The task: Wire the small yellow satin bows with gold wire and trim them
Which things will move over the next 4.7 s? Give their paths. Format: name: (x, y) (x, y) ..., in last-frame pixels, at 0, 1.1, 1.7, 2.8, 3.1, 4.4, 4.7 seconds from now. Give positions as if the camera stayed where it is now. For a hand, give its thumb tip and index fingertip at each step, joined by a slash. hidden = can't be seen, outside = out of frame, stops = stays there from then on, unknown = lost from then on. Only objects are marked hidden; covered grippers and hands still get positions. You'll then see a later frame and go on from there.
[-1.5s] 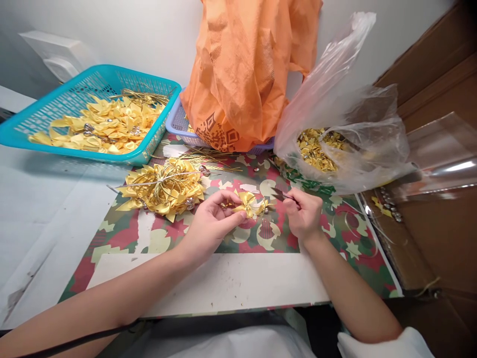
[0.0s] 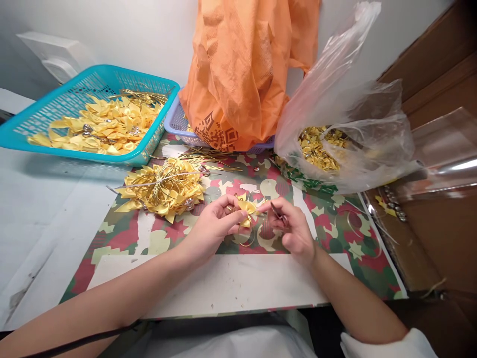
pink-handled thread snips: (279, 214) (265, 210) (265, 211) (298, 193) (294, 195) (296, 190) (295, 189)
small yellow satin bow: (248, 210) (249, 205) (249, 205) (260, 207) (258, 205) hidden hidden
left hand: (253, 212)/(242, 212) (253, 211)/(237, 209) (253, 210)/(236, 209) (249, 206)/(242, 207) (253, 211)/(242, 195) (257, 217)/(255, 212) (259, 226)/(255, 210)
right hand: (273, 232)/(257, 218) (265, 213)/(273, 222) (265, 212)/(273, 223) (265, 211)/(289, 208) (269, 203)/(291, 204) (265, 207)/(286, 207) (263, 208)/(284, 207)

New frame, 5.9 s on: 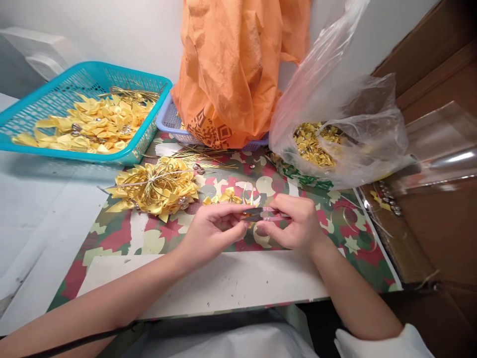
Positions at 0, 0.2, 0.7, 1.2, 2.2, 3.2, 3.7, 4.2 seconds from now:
pink-handled thread snips: (262, 214) (266, 212) (264, 212) (263, 212) (263, 213) (283, 189) (286, 187) (282, 190)
small yellow satin bow: (249, 217) (248, 214) (249, 216) (248, 215) (247, 216) (254, 214) (258, 207) (253, 215)
left hand: (251, 225)/(258, 211) (248, 222)/(254, 207) (248, 221)/(253, 207) (247, 221)/(252, 208) (249, 221)/(252, 207) (253, 227)/(247, 213) (246, 234)/(248, 181) (252, 232)/(242, 182)
right hand: (259, 221)/(276, 221) (261, 219)/(281, 220) (261, 216)/(283, 221) (259, 216)/(280, 220) (259, 216)/(280, 221) (255, 209)/(279, 211) (260, 205)/(284, 204) (260, 209)/(282, 206)

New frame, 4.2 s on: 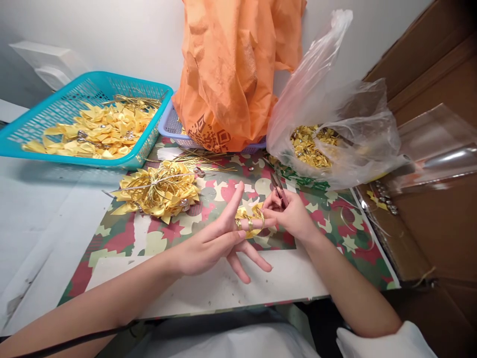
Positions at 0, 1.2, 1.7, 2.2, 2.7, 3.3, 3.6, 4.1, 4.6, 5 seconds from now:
pink-handled thread snips: (279, 191) (334, 135) (289, 185) (296, 184) (282, 217) (270, 216) stops
left hand: (251, 231)/(241, 183) (246, 221)/(254, 189) (248, 211)/(257, 205) (252, 221)/(252, 207) (250, 216)/(251, 212) (253, 223)/(251, 206) stops
right hand: (259, 210)/(280, 206) (315, 152)/(329, 148) (255, 202)/(287, 205) (257, 201)/(286, 206) (287, 224)/(294, 225) (262, 222)/(284, 228) stops

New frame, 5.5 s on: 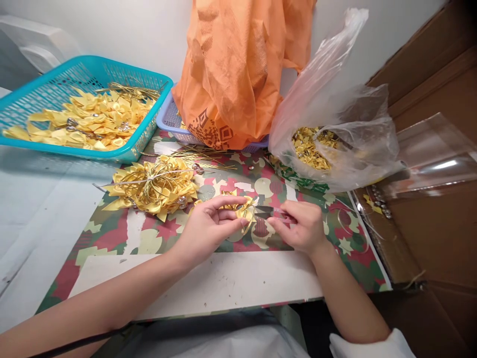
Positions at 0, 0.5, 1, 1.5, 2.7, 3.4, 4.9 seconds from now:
pink-handled thread snips: (273, 213) (265, 212) (275, 204) (297, 195) (349, 130) (320, 175) (291, 200)
small yellow satin bow: (246, 212) (248, 217) (250, 213) (259, 213) (241, 210) (250, 215) (253, 222)
small yellow satin bow: hidden hidden hidden hidden hidden (283, 195) (269, 225)
left hand: (252, 220)/(248, 203) (255, 224)/(252, 206) (254, 223)/(250, 206) (258, 225)/(248, 212) (249, 219)/(248, 196) (231, 241)/(245, 179) (253, 227)/(235, 181)
right hand: (268, 216)/(286, 225) (264, 214)/(278, 226) (273, 208)/(285, 221) (265, 209)/(287, 211) (328, 142)/(334, 143) (288, 183)/(312, 193) (265, 214)/(287, 216)

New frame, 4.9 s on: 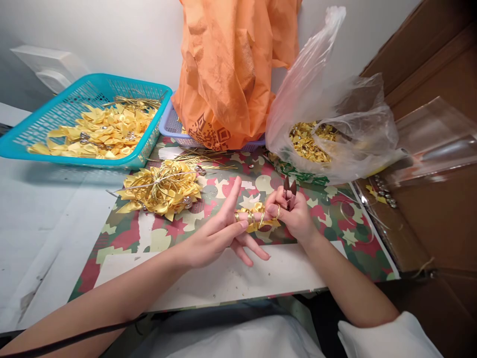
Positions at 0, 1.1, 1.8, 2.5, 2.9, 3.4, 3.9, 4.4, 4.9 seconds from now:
pink-handled thread snips: (289, 194) (285, 200) (283, 194) (290, 194) (265, 207) (266, 205) (263, 207) (262, 208) (268, 201)
small yellow satin bow: (253, 217) (248, 214) (240, 194) hidden hidden hidden hidden hidden hidden
small yellow satin bow: (270, 219) (259, 227) (254, 215) (254, 210) (247, 202) (246, 203) (244, 203) (243, 202) (247, 198)
left hand: (253, 221)/(235, 180) (259, 227)/(235, 178) (246, 216)/(230, 170) (252, 211)/(243, 182) (249, 206)/(240, 197) (248, 207)/(238, 196) (249, 207)/(237, 196) (248, 206)/(235, 195) (246, 206)/(246, 204)
right hand: (265, 208)/(287, 209) (259, 218)/(284, 216) (258, 211)/(281, 211) (263, 207)/(284, 210) (261, 211)/(278, 217) (260, 209)/(280, 216) (256, 211)/(277, 217) (257, 211)/(276, 220) (269, 200)/(281, 217)

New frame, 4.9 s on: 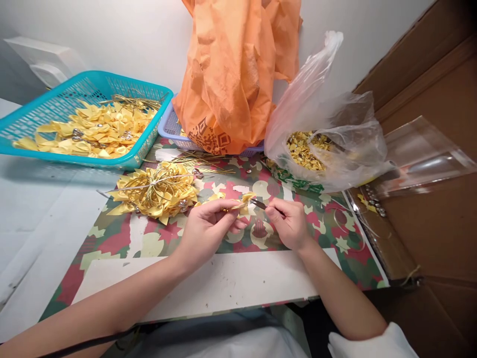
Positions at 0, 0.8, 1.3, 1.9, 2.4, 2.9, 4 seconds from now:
pink-handled thread snips: (265, 207) (263, 207) (263, 207) (315, 181) (313, 158) (363, 140) (273, 199)
small yellow satin bow: (245, 203) (244, 203) (245, 203) (246, 208) (242, 219) (245, 210) hidden
small yellow satin bow: hidden hidden hidden hidden hidden (319, 154) (243, 208)
left hand: (244, 211)/(244, 209) (241, 215)/(245, 220) (238, 218)/(247, 224) (247, 216)/(245, 218) (249, 227)/(248, 223) (247, 208)/(245, 200) (251, 215)/(252, 209)
right hand: (267, 206)/(278, 224) (261, 208)/(275, 223) (261, 206)/(276, 224) (309, 183)/(312, 200) (306, 164)/(312, 161) (318, 150)/(340, 159) (266, 204)/(274, 214)

